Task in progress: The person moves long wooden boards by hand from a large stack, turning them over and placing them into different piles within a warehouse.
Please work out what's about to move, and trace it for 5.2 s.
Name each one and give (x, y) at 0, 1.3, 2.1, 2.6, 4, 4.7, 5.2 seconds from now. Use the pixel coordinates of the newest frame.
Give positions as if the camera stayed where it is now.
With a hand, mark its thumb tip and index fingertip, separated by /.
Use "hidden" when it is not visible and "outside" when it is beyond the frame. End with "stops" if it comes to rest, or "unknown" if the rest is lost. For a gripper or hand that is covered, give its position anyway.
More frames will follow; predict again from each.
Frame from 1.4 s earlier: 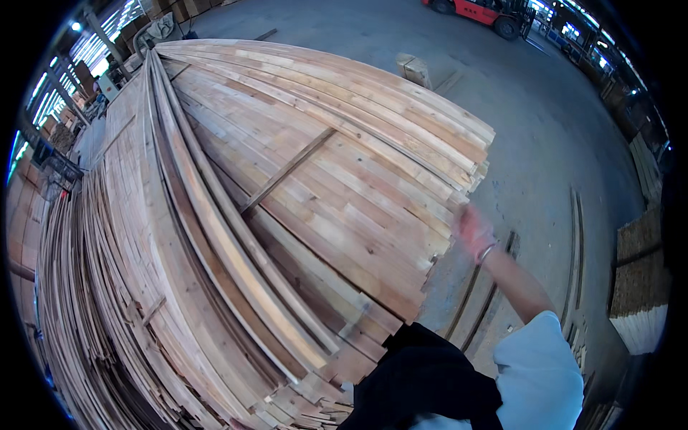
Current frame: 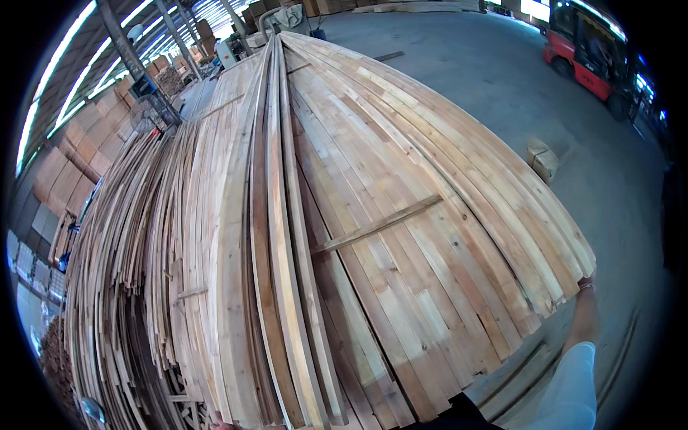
left hand: (223, 409)/(217, 417) (227, 346)/(208, 329) (576, 289)/(570, 266) (536, 277)/(521, 239) (544, 182)/(542, 185) (483, 131)/(487, 136) (435, 86)/(436, 91)
right hand: (591, 260)/(580, 254) (574, 275)/(560, 272) (570, 335)/(565, 333) (600, 288)/(598, 289) (560, 121)/(560, 124) (500, 98)/(501, 102) (501, 104)/(505, 107)

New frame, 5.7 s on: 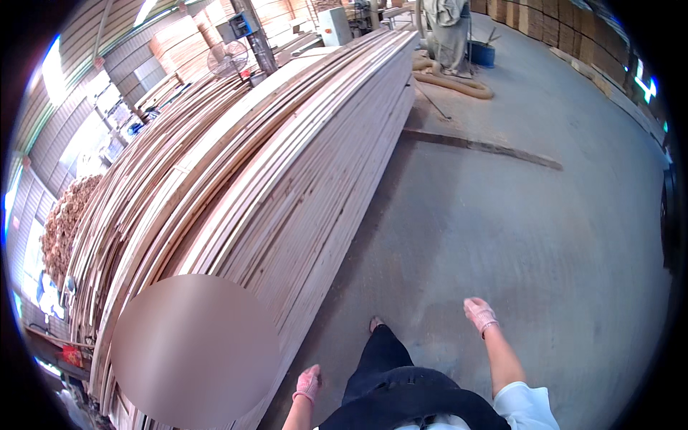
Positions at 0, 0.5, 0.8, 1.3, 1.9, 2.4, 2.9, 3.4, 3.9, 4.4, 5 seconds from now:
bunch of long wooden boards: (231, 159) (231, 159) (231, 159) (288, 130) (285, 143) (284, 138) (286, 134) (289, 117) (285, 122) (276, 117) (286, 105)
left hand: (314, 366)/(319, 374) (285, 118)/(285, 118) (283, 81)/(288, 92) (291, 93)/(298, 104) (288, 106)/(296, 118) (282, 106)/(288, 119) (298, 113)/(286, 118) (329, 82)/(330, 77) (329, 81)/(330, 77) (320, 82)/(320, 79) (310, 85)/(312, 83)
right hand: (464, 304)/(462, 307) (422, 234)/(424, 240) (433, 169)/(434, 173) (376, 75)/(375, 71) (362, 70)/(359, 65) (363, 69)/(361, 66) (363, 69)/(361, 66) (363, 68)/(361, 66) stops

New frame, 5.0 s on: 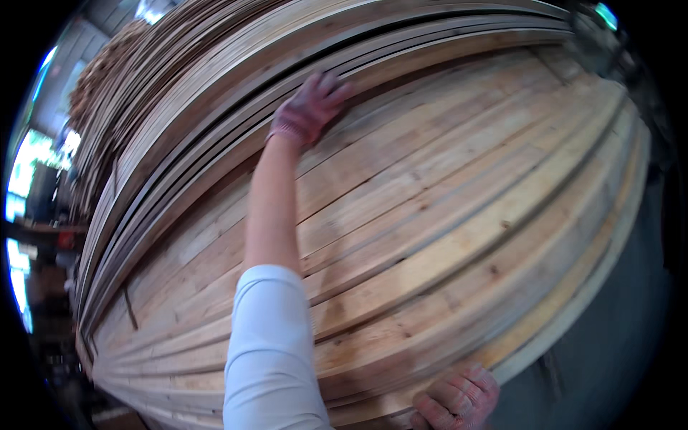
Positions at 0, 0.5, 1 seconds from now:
bunch of long wooden boards: (263, 118) (393, 50) (393, 50)
left hand: (319, 112)/(332, 100) (356, 150)/(355, 126) (389, 389)/(395, 373)
right hand: (414, 411)/(422, 398) (494, 399)/(528, 368) (455, 360)/(447, 343)

